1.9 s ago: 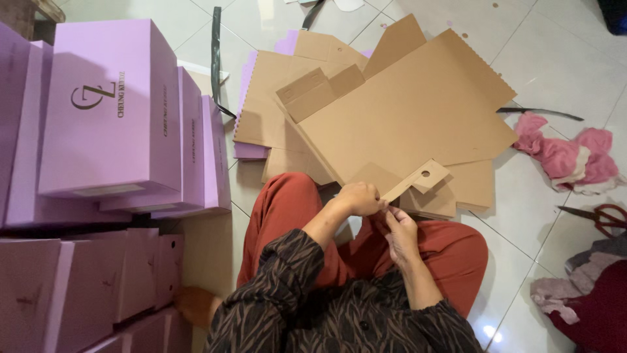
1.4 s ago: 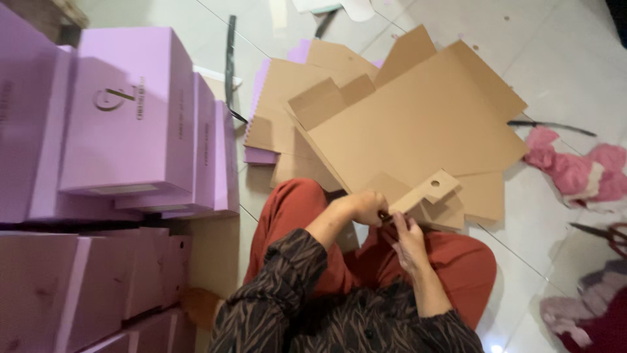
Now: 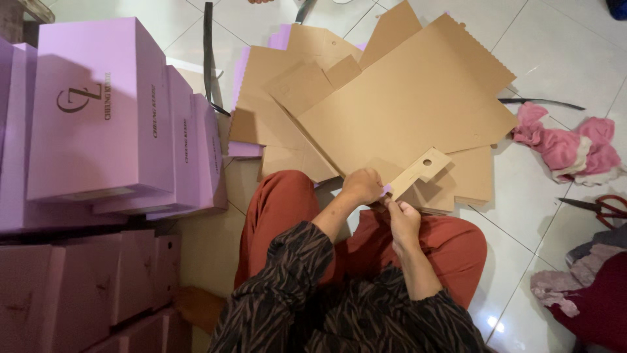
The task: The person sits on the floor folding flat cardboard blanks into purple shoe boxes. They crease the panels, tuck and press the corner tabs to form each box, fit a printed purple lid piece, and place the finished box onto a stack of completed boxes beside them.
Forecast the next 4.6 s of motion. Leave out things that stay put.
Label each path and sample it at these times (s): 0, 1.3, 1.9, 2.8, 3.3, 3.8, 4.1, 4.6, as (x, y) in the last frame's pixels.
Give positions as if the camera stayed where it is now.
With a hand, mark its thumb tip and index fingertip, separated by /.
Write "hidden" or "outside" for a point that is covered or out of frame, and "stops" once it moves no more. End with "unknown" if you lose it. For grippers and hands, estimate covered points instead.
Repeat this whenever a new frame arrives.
brown and purple cardboard box blank: (400, 106) (398, 106) (403, 112) (412, 129) (412, 129) (410, 132) (407, 132) (404, 132)
left hand: (381, 194)/(379, 191) (381, 194)/(383, 190) (372, 199)/(371, 194) (352, 212)/(352, 204) (350, 214)/(351, 204) (347, 207)/(351, 200) (353, 208)/(359, 200) (348, 210)/(356, 204)
right hand: (389, 200)/(384, 204) (385, 199)/(382, 203) (391, 194)/(397, 200) (362, 205)/(359, 204) (362, 197)/(364, 195) (366, 207)/(360, 196) (428, 194)/(452, 183) (425, 183)/(429, 172)

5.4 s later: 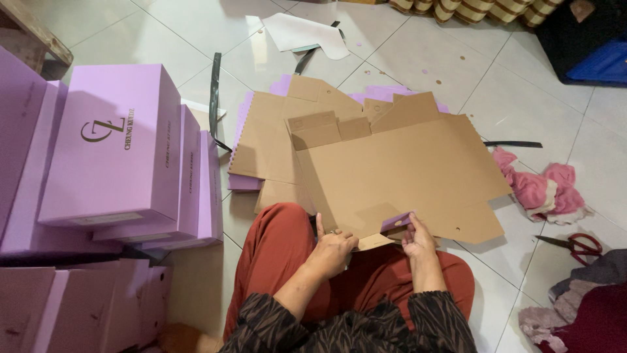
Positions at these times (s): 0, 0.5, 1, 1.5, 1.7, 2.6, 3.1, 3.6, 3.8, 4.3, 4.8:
brown and purple cardboard box blank: (390, 174) (402, 168) (413, 145) (386, 153) (384, 147) (400, 146) (399, 144) (398, 147) stops
left hand: (345, 250)/(352, 250) (347, 249)/(354, 247) (348, 245)/(357, 238) (355, 244)/(368, 220) (370, 233)/(374, 224) (380, 219)/(374, 220) (377, 217)/(371, 219) (372, 218)/(368, 218) (372, 219)/(367, 221) (369, 225)/(371, 227) (370, 223)/(371, 226)
right hand: (410, 202)/(413, 209) (413, 202)/(418, 200) (398, 220)/(405, 220) (388, 224)/(398, 218) (384, 221)/(389, 223) (369, 234)/(383, 214) (372, 230)/(373, 223) (378, 234)/(375, 235) (377, 237)/(377, 238) (374, 236)/(373, 234) (372, 233)/(370, 231)

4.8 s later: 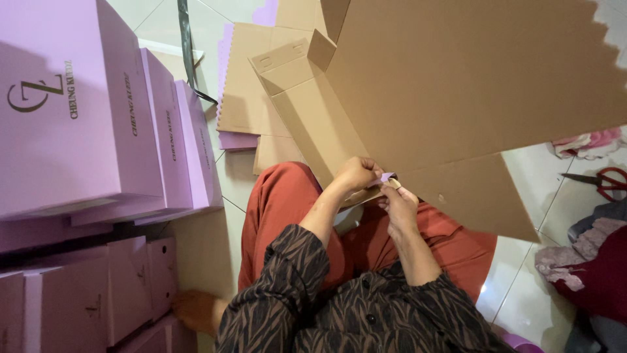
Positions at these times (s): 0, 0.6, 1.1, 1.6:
brown and purple cardboard box blank: (416, 86) (425, 96) (425, 83) (434, 79)
left hand: (381, 173)/(382, 176) (382, 182)/(387, 177) (383, 181)/(376, 175) (369, 181)/(371, 176)
right hand: (383, 184)/(381, 182) (383, 184)/(379, 181) (382, 199)/(380, 204) (381, 171)/(378, 168)

